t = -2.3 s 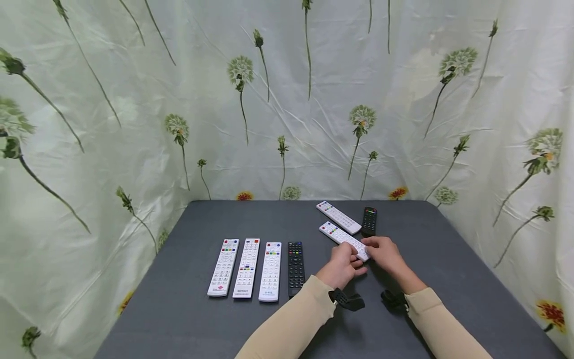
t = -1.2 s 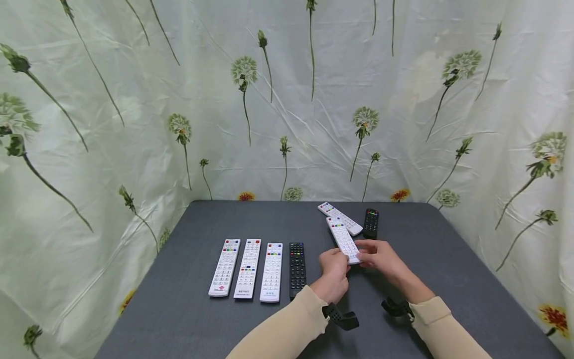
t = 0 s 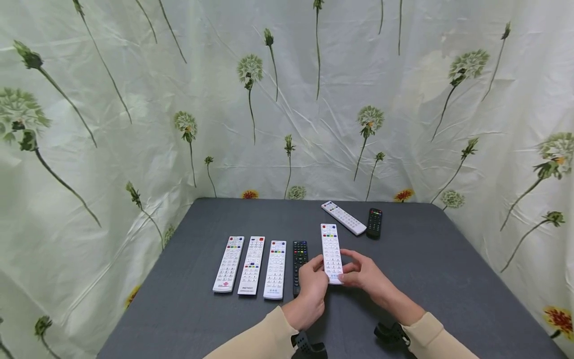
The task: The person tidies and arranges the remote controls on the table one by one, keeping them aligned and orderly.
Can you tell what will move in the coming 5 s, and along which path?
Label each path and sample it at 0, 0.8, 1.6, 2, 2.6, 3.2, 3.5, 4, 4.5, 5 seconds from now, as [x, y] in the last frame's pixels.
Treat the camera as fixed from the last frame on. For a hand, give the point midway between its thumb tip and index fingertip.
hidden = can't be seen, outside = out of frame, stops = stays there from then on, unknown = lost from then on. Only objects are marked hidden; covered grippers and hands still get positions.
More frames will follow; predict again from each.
white remote control: [332, 253] [326, 266] stops
left hand: [325, 266] [321, 277] [320, 276] [319, 264] [329, 242] [346, 225] [347, 224] [348, 224] [343, 226] [348, 231]
right hand: [338, 265] [333, 278] [331, 281] [338, 267] [354, 234] [356, 218] [358, 219] [352, 224] stops

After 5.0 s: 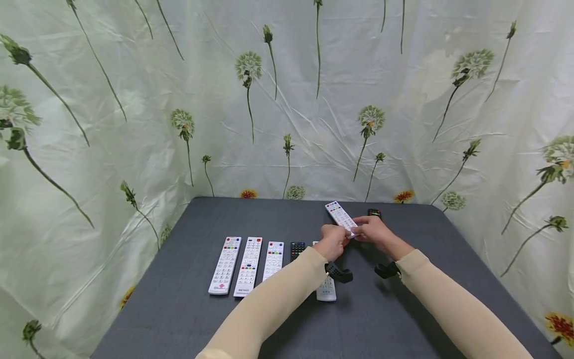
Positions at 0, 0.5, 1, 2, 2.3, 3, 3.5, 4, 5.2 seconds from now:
white remote control: [343, 219] [346, 217] [346, 219] [348, 240] [348, 252] [350, 265] stops
black remote control: [375, 214] [375, 214] [375, 214] [375, 214] [375, 214] [375, 214] [375, 214] [375, 214] [375, 227]
left hand: [347, 232] [346, 233] [346, 237] [344, 260] [348, 268] [351, 274] [350, 276] [349, 272] [369, 234]
right hand: [350, 227] [353, 226] [354, 230] [355, 253] [356, 265] [357, 278] [356, 282] [356, 281] [380, 232]

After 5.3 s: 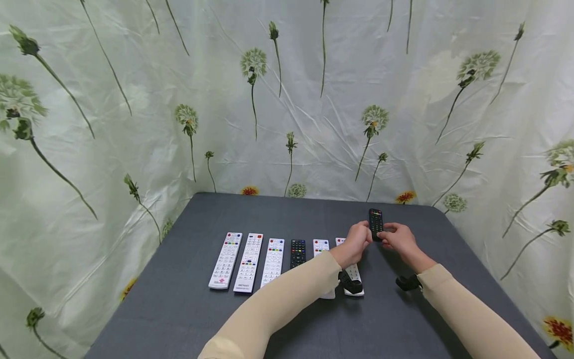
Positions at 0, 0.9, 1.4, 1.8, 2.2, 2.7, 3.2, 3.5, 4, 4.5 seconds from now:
black remote control: [376, 224] [368, 219] [369, 220] [368, 219] [368, 219] [371, 222] [377, 232] [377, 244] [377, 258] [375, 263]
left hand: [369, 232] [373, 234] [373, 230] [368, 226] [364, 222] [368, 226] [375, 241] [378, 254] [378, 266] [378, 268]
right hand: [381, 231] [377, 233] [377, 233] [376, 231] [376, 233] [378, 236] [384, 245] [385, 259] [386, 273] [385, 276]

